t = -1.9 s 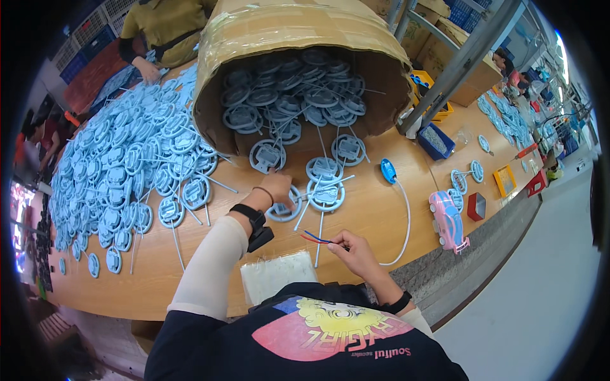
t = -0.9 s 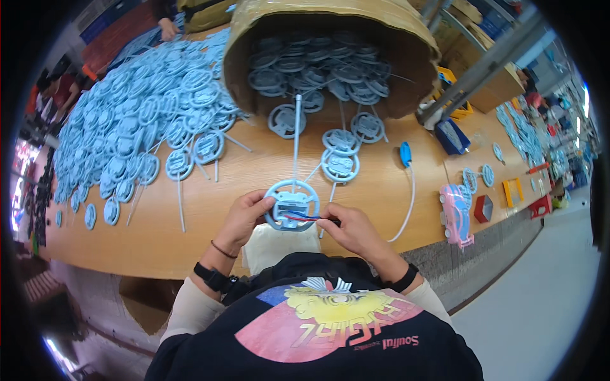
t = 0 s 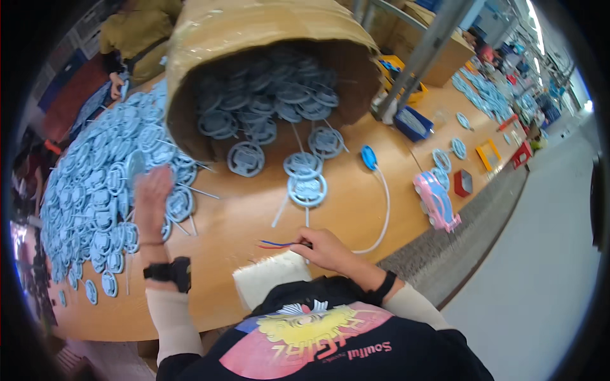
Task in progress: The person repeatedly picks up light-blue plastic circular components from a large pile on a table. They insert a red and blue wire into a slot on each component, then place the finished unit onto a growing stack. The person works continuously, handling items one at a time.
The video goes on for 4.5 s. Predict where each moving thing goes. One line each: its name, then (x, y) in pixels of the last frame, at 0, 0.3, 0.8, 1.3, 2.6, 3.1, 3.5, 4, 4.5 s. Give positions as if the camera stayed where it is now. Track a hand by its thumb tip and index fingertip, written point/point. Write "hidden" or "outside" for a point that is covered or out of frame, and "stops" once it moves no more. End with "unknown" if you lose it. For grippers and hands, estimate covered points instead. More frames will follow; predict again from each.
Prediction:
red and blue test wires on a white cable: (282, 245) (290, 241) (297, 233) (292, 216) (272, 238) (272, 236) (304, 225) (328, 200) (312, 200)
light-blue toy steering wheel with antenna: (246, 159) (249, 160) (256, 190) (266, 203) (253, 231) (250, 232) (135, 203) (129, 175) (129, 175)
light-blue toy steering wheel with antenna: (303, 166) (303, 166) (303, 166) (303, 166) (303, 166) (303, 166) (303, 166) (307, 167) (304, 184)
left hand: (143, 180)/(158, 168) (244, 159)/(228, 151) (255, 192)/(254, 184) (245, 203)/(251, 193) (232, 227)/(247, 219) (228, 227)/(242, 221) (117, 216)/(126, 203) (312, 183)/(305, 158) (284, 169)/(293, 183)
right hand: (294, 249)/(299, 245) (300, 246)/(305, 242) (306, 238)/(310, 235) (306, 218)/(312, 215) (285, 241)/(289, 236) (284, 240)/(288, 235) (315, 230)/(319, 228) (335, 210)/(338, 210) (314, 210)/(319, 197)

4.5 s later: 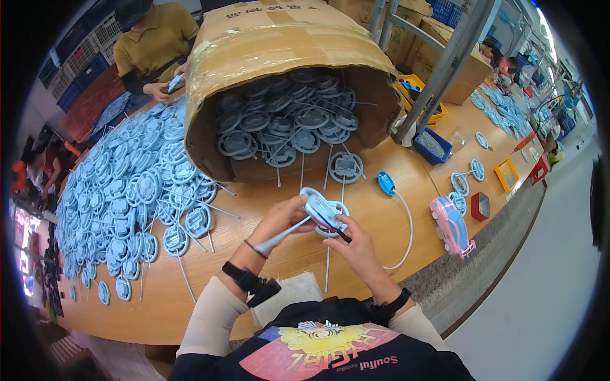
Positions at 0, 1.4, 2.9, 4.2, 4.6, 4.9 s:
red and blue test wires on a white cable: (329, 227) (313, 254) (321, 261) (298, 261) stops
light-blue toy steering wheel with antenna: (321, 211) (297, 244) (241, 274) (150, 192) stops
light-blue toy steering wheel with antenna: (335, 219) (335, 219) (335, 219) (276, 246) (286, 249) (285, 248)
left hand: (302, 195)/(311, 208) (276, 245)/(284, 240) (229, 267)/(237, 267) (251, 244)/(261, 241) (265, 246)/(273, 242) (258, 246)/(271, 243)
right hand: (330, 236)/(336, 223) (328, 256)/(334, 253) (325, 268)/(330, 261) (315, 262)/(322, 257) stops

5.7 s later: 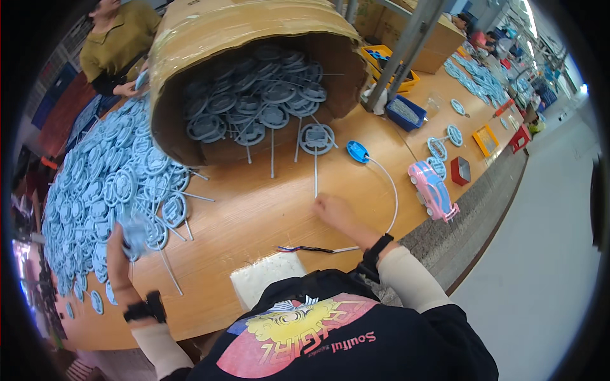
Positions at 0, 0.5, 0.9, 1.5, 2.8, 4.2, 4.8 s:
red and blue test wires on a white cable: (297, 249) (297, 249) (298, 249) (280, 234) (267, 245) (295, 251) (295, 251)
light-blue toy steering wheel with antenna: (136, 233) (123, 188) (123, 188) (123, 188) (123, 188) hidden hidden
light-blue toy steering wheel with antenna: (316, 139) (280, 185) (254, 223) (253, 238) (252, 241) hidden hidden
bunch of light-blue toy steering wheels: (255, 97) (255, 97) (255, 97) (255, 97) (255, 97) (270, 115) (263, 112)
left hand: (118, 230)/(127, 222) (262, 230)/(245, 201) (250, 240)/(247, 225) (236, 234)/(242, 229) (231, 236)/(248, 233) (236, 229)/(229, 214) (234, 228)/(227, 213)
right hand: (312, 210)/(318, 208) (282, 201)/(288, 207) (282, 240)/(285, 245) (296, 236)/(299, 232) (283, 248)/(285, 243) (299, 62)/(306, 58) (283, 66)/(286, 70)

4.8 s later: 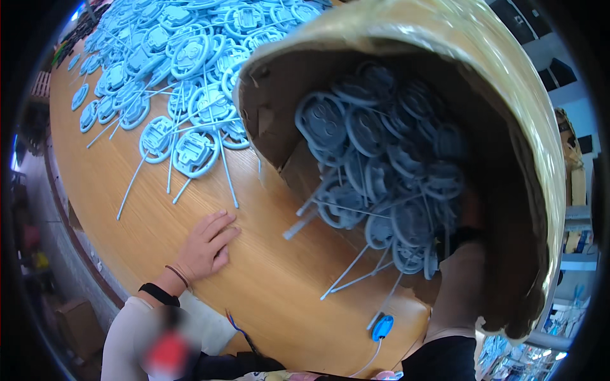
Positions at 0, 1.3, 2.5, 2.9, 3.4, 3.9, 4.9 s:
bunch of light-blue toy steering wheels: (386, 171) (334, 236) (321, 261) (334, 246) (302, 247) (318, 244) (320, 281)
left hand: (223, 247)/(236, 231) (222, 248)/(229, 224) (215, 246)/(219, 222) (215, 244)/(218, 223) (221, 249)/(223, 226) (214, 244)/(219, 219) (216, 214)/(214, 193)
right hand: (454, 179)/(448, 180) (377, 108)/(382, 104) (407, 124)/(405, 126) (427, 155)/(421, 158) (391, 88)/(390, 91) (392, 128)/(389, 130) (339, 327)/(356, 311)

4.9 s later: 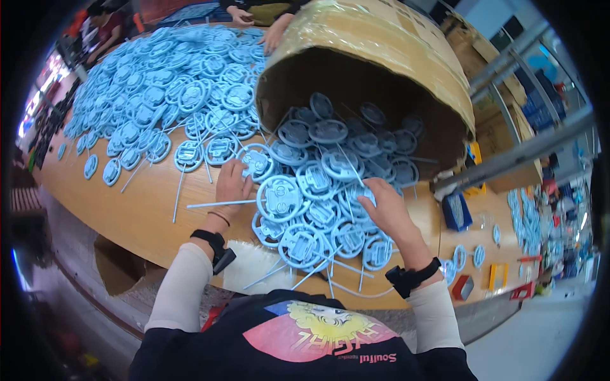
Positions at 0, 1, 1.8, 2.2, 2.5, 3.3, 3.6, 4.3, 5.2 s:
red and blue test wires on a white cable: hidden (308, 286) (284, 253) (290, 246) (290, 246) (272, 239) (286, 233) (296, 230) (288, 230)
light-blue toy steering wheel with antenna: (255, 163) (185, 225) (268, 229) (271, 225) (276, 227) (249, 216) (188, 101) stops
light-blue toy steering wheel with antenna: hidden hidden (237, 212) (237, 212) (237, 212) (237, 212) (237, 212) (206, 185) (267, 225)
left hand: (250, 179)/(245, 164) (174, 212)/(179, 214) (245, 221)/(255, 215) (248, 218)/(259, 212) (254, 220)/(264, 214) (232, 203)/(250, 201) (228, 169)/(223, 151) (220, 171)/(214, 170) (249, 215)/(258, 200)
right hand: (360, 201)/(364, 187) (341, 306)/(344, 297) (311, 269)/(315, 260) (318, 266)/(321, 257) (314, 264)/(315, 257) (294, 257)/(294, 251) (310, 252)/(311, 247) (316, 250)/(314, 246) (309, 250)/(314, 246)

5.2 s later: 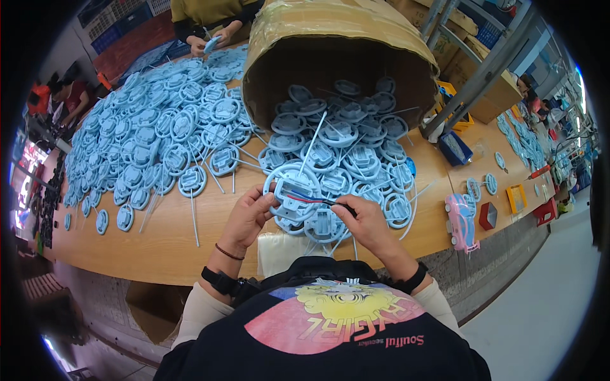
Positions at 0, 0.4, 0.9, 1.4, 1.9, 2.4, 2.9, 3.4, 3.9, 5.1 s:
red and blue test wires on a white cable: (311, 200) (310, 209) (308, 209) (308, 211) (338, 191) (335, 194) (323, 194) (324, 199) (314, 206) (327, 212)
light-blue toy steering wheel with antenna: (292, 192) (292, 200) (298, 202) (262, 198) (188, 129) (188, 129) (188, 129) (188, 129) (188, 129) hidden
light-blue toy steering wheel with antenna: (298, 179) (298, 179) (298, 179) (298, 179) (298, 179) (300, 177) (282, 168) (310, 185) (302, 191) (187, 133)
left hand: (271, 199)/(275, 185) (270, 198)/(278, 190) (269, 193)/(285, 189) (235, 187)/(251, 184) (293, 194)/(289, 170) (286, 189)/(298, 172) (266, 157)/(270, 165) (285, 176)/(293, 179) (274, 178)/(293, 176) (290, 205)/(286, 207)
right hand: (335, 211)/(338, 208) (333, 215)/(334, 210) (330, 218)/(332, 213) (330, 218)/(331, 215) (356, 204)/(357, 203) (354, 205)/(355, 204) (344, 205)/(346, 202) (346, 208)/(347, 205) (335, 216)/(335, 212) (346, 221)/(348, 221)

